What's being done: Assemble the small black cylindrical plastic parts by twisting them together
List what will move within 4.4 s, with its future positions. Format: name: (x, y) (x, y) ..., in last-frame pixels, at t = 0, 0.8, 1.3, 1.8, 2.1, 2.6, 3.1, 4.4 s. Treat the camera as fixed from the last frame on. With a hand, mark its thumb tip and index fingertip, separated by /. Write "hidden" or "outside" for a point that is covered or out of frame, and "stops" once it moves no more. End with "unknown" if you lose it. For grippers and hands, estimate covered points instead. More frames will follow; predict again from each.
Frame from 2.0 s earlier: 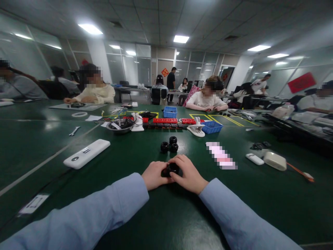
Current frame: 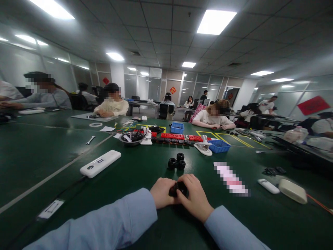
right hand: (180, 190)/(178, 185) (181, 183)/(184, 175) (182, 183)/(183, 176) (181, 184)/(181, 179) (181, 184)/(181, 179) (183, 183)/(182, 177) (180, 186)/(181, 179) (186, 197)/(183, 204)

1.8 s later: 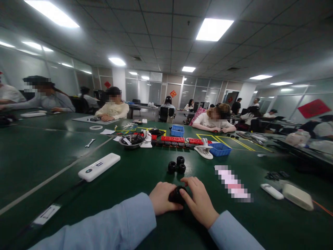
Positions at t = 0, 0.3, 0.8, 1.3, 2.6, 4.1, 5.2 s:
right hand: (181, 187)/(180, 182) (181, 187)/(180, 182) (182, 186)/(182, 180) (179, 189)/(181, 182) (186, 201)/(183, 209) (181, 195)/(175, 186) (181, 197)/(177, 185)

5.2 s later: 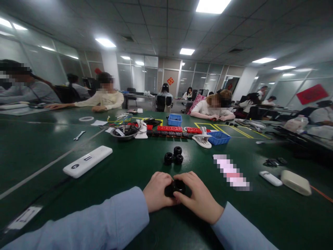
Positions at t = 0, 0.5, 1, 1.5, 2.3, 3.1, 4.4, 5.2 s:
left hand: (179, 201)/(174, 190) (180, 205)/(176, 187) (179, 204)/(176, 187) (180, 207)/(177, 187) (180, 209)/(177, 185) (181, 208)/(177, 173) (179, 206)/(176, 185) (179, 204)/(177, 186)
right hand: (177, 193)/(174, 180) (176, 193)/(176, 181) (178, 193)/(174, 182) (175, 192)/(176, 184) (175, 191)/(178, 183) (178, 185)/(178, 179) (176, 197)/(177, 183) (181, 198)/(170, 185)

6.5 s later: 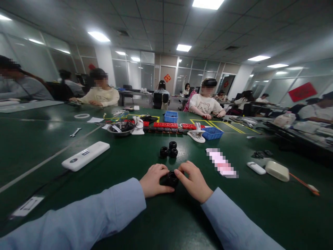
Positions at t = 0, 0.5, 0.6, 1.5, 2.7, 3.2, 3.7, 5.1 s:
right hand: (174, 169)/(179, 177) (172, 173)/(175, 171) (172, 174)/(174, 169) (170, 177)/(170, 172) (170, 179)/(171, 168) (170, 180)/(169, 172) (171, 180)/(168, 172) (172, 182)/(179, 195)

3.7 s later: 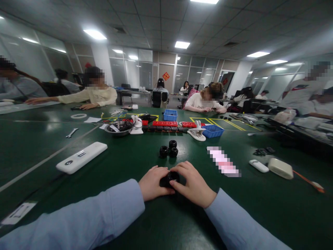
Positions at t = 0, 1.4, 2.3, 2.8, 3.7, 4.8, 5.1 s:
left hand: (174, 193)/(175, 176) (174, 194)/(174, 176) (174, 197)/(174, 176) (174, 196)/(175, 175) (174, 196)/(173, 178) (174, 195)/(170, 182) (175, 195)/(170, 182)
right hand: (172, 182)/(169, 174) (174, 184)/(182, 198) (173, 177)/(174, 173) (171, 182)/(173, 177) (171, 182)/(171, 176) (171, 180)/(172, 171) (171, 183)/(171, 176)

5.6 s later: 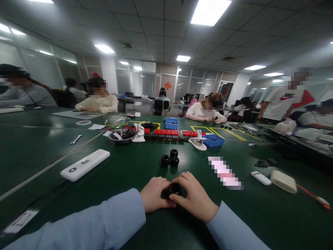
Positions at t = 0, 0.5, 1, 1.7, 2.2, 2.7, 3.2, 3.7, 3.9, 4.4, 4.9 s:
right hand: (172, 197)/(172, 187) (175, 195)/(169, 187) (171, 194)/(165, 195) (173, 195)/(177, 211) (174, 186)/(185, 198) (176, 183)/(179, 181) (173, 191)/(173, 178) (172, 195)/(171, 186) (172, 195)/(171, 185) (174, 194)/(168, 187) (174, 198)/(165, 199)

